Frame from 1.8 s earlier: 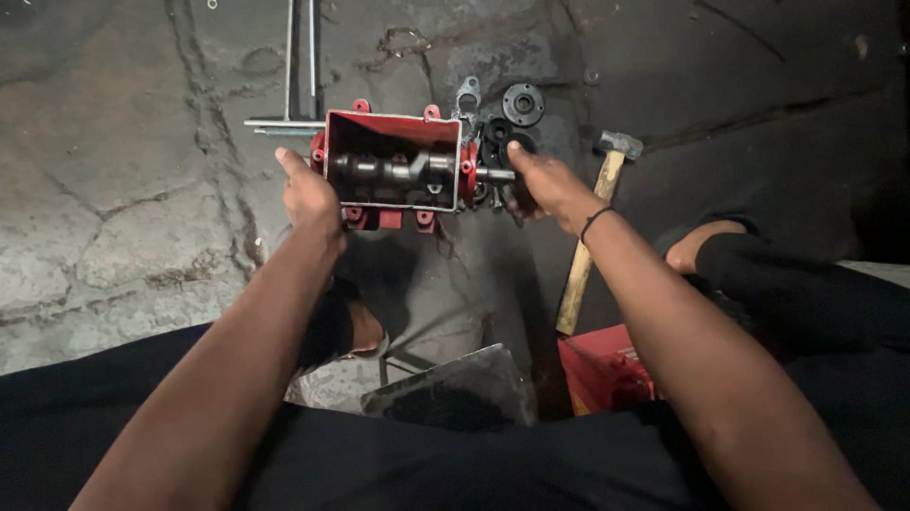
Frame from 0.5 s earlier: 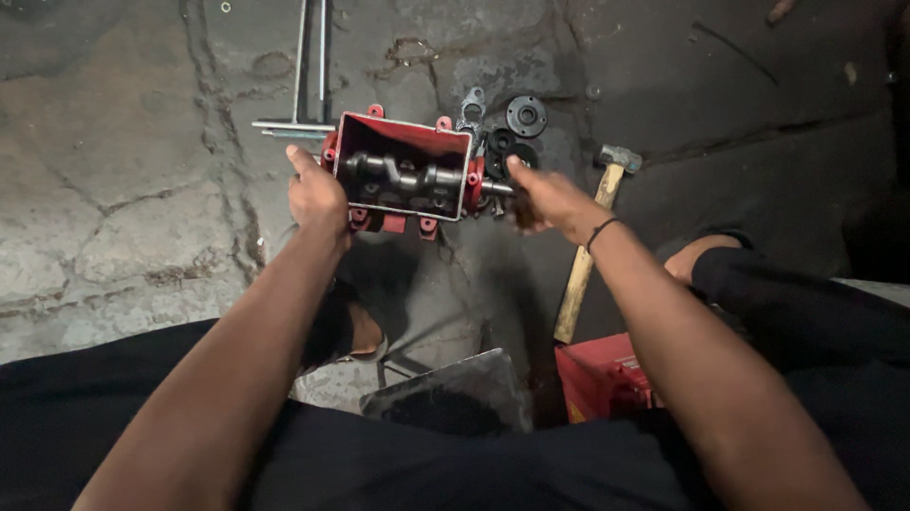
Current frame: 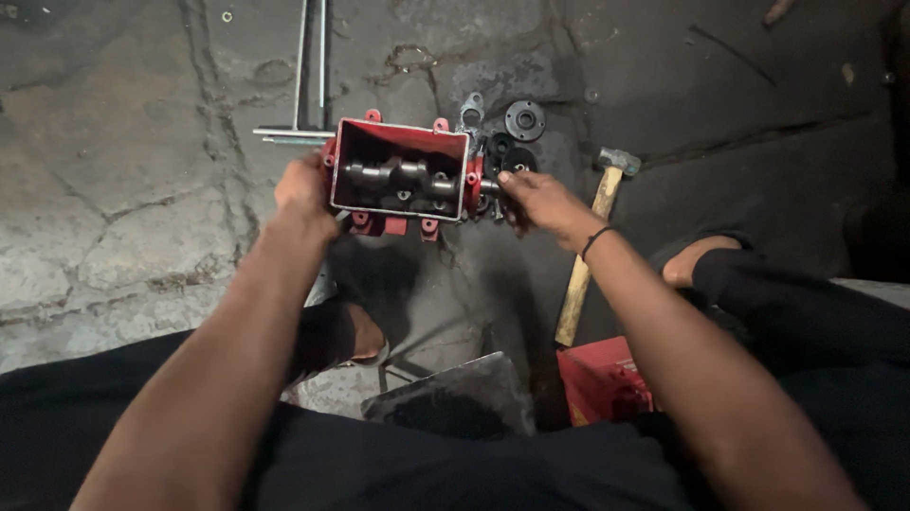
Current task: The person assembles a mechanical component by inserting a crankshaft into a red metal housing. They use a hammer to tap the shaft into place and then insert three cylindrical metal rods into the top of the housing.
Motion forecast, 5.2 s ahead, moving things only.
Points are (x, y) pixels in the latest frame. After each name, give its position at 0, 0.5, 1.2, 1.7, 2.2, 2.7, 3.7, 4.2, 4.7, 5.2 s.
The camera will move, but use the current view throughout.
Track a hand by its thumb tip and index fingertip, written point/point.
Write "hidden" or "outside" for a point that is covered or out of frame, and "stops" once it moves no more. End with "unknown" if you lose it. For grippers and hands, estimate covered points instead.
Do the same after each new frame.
wooden-handled hammer: (591, 241) (595, 231) (633, 225) (589, 317) (586, 321) (642, 294) (538, 265) stops
left hand: (317, 156)/(337, 150) (317, 152)/(332, 149) (304, 154)/(321, 147) (313, 148)/(320, 154) (313, 147)/(317, 150) (311, 157)/(326, 154) (328, 110)/(299, 163) (324, 113)/(297, 168) (327, 113)/(301, 168) (332, 115)/(296, 178)
right hand: (502, 175)/(506, 202) (565, 240)/(608, 235) (621, 214)/(622, 207) (562, 289)/(569, 290) (568, 289)/(567, 293) (620, 258)/(620, 268) (503, 200)/(499, 183) (512, 170)/(506, 180) (501, 187)/(497, 171) (506, 173)/(499, 164)

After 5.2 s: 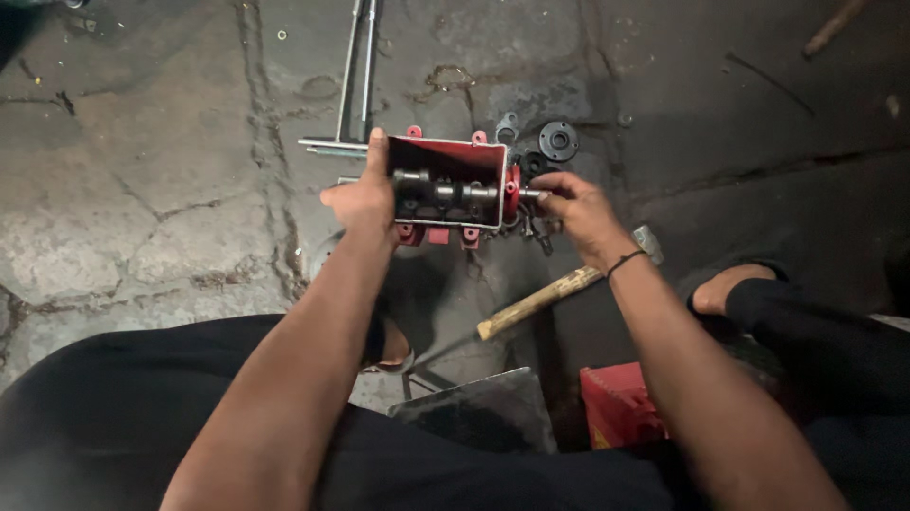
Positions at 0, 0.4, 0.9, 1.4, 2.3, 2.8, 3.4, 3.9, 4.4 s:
right hand: (541, 194)/(534, 185) (557, 179)/(540, 186) (548, 190)/(536, 184) (556, 174)/(533, 188) (544, 191)/(526, 189) (549, 173)/(525, 195) (545, 180)/(524, 194) (543, 176)/(527, 190) (540, 189)/(530, 191)

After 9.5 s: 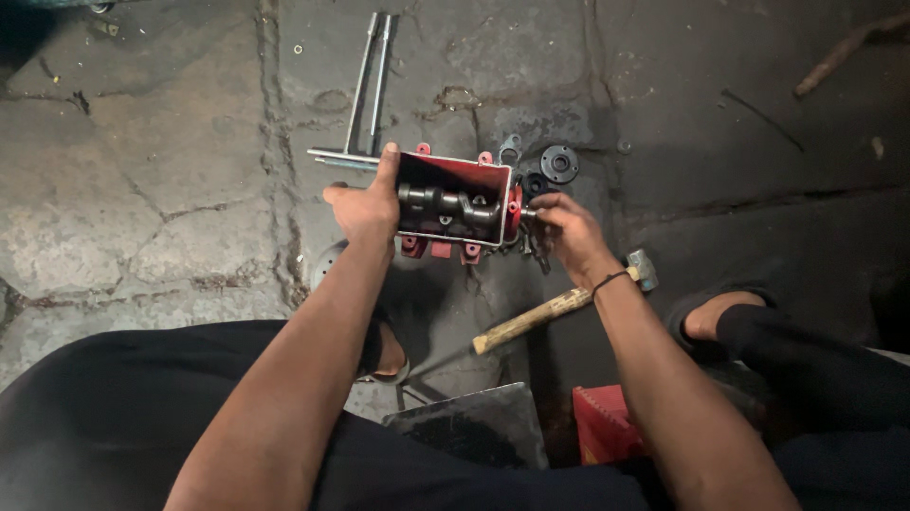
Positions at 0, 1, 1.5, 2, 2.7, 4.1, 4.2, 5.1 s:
right hand: (544, 212)/(536, 206) (543, 208)/(534, 202) (554, 198)/(534, 213) (547, 198)/(529, 211) (553, 207)/(538, 209) (549, 199)/(533, 211) stops

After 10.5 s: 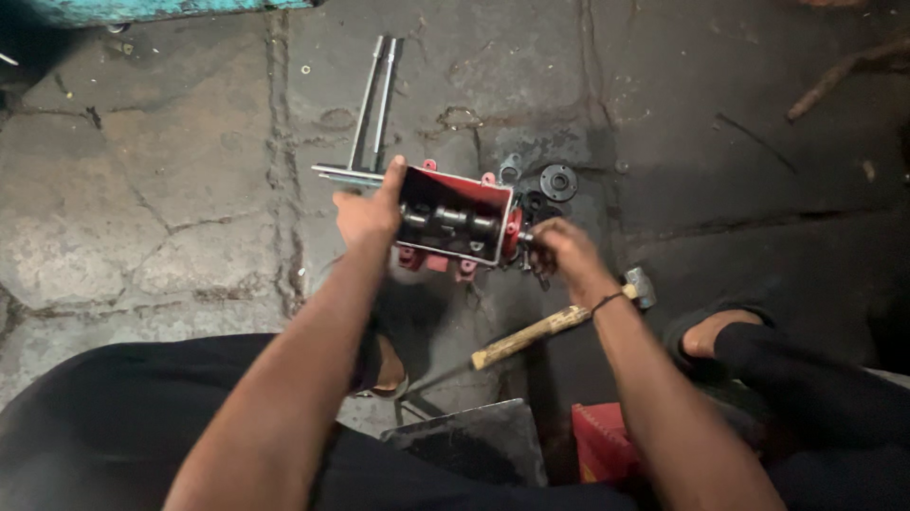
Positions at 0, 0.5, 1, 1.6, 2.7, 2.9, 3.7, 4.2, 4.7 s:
red metal housing: (448, 217) (424, 232) (436, 235) (408, 239) (421, 211) (423, 208) (428, 215) stops
steel crankshaft: (448, 220) (424, 236) (436, 242) (415, 242) (421, 214) (423, 214) (427, 222) stops
left hand: (403, 161)/(349, 189) (453, 162)/(362, 136) (487, 243)/(405, 186) (423, 292)/(459, 181) (402, 270)/(381, 150) (408, 266)/(379, 149) (412, 266)/(386, 154) stops
right hand: (540, 233)/(533, 234) (440, 318)/(428, 316) (448, 337)/(442, 325) (496, 230)/(492, 224) (517, 215)/(506, 222) (514, 220)/(508, 212) (516, 215)/(506, 219) (527, 209)/(508, 222) (517, 207)/(504, 215)

